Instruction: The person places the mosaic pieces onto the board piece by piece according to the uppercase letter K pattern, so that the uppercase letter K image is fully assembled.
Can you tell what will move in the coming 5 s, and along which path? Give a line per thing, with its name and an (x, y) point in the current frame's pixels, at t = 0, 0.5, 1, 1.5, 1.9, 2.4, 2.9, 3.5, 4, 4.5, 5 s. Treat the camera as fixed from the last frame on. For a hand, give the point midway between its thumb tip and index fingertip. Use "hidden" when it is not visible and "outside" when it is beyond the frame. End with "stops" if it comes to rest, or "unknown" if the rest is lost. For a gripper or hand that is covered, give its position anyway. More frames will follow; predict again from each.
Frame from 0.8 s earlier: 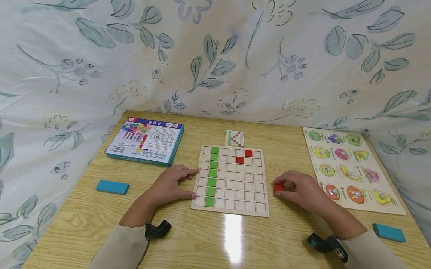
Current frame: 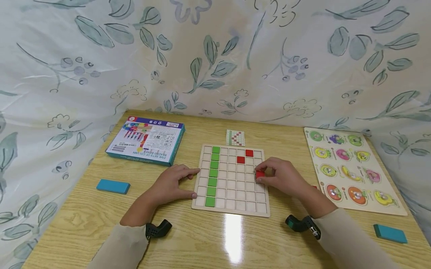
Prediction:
red square tile: (260, 175) (249, 169) (236, 167) (232, 165) stops
right hand: (258, 176) (246, 172) (234, 168) (230, 167) (230, 168) (230, 168) (237, 170) (251, 176) (270, 182) (289, 193) (295, 195)

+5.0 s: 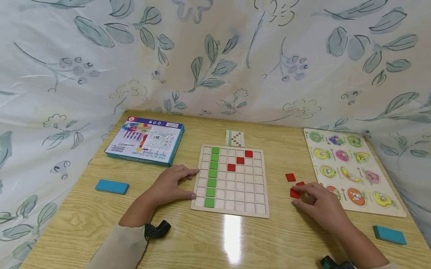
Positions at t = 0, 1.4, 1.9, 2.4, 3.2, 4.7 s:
red square tile: (295, 194) (294, 197) (283, 190) (263, 181) (230, 176) (222, 174)
right hand: (295, 196) (294, 198) (282, 191) (262, 183) (229, 177) (221, 176)

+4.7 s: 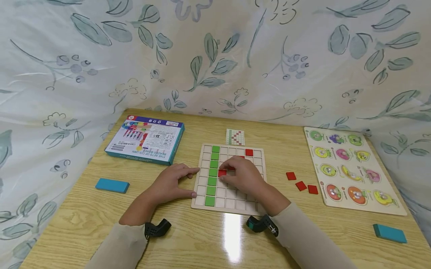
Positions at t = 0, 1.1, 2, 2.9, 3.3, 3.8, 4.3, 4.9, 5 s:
red square tile: (291, 176) hidden (291, 176) (290, 177) (285, 176) (272, 177) (256, 178) (239, 183) (236, 182)
right hand: (221, 174) (257, 176) (290, 177) (291, 179) (286, 177) (272, 178) (257, 181) (239, 186) (237, 186)

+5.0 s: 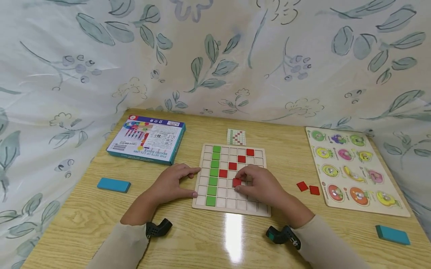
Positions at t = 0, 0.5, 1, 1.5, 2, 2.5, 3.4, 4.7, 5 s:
red square tile: (302, 186) (302, 186) (302, 186) (302, 186) (302, 186) (302, 186) (303, 187) (292, 188) (284, 190)
right hand: (238, 186) (233, 186) (232, 187) (237, 186) (248, 187) (264, 188) (297, 186) (292, 190) (285, 191)

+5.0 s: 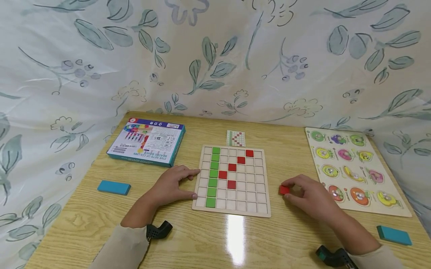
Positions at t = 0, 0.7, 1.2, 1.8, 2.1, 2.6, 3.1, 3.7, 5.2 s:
red square tile: (284, 190) (258, 196) (248, 196) (242, 195) stops
red square tile: (314, 190) (314, 190) (314, 190) (314, 190) (314, 190) (314, 190) (314, 190) (314, 190) (303, 193)
right hand: (285, 191) (258, 199) (248, 199) (242, 198) (242, 198) (244, 197) (267, 194) (298, 192) (302, 194)

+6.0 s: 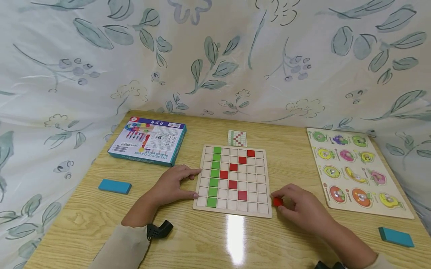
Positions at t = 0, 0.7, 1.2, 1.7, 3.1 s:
red square tile: (277, 202) (261, 206) (252, 207) stops
right hand: (277, 203) (258, 209) (250, 210) (251, 210) (258, 199)

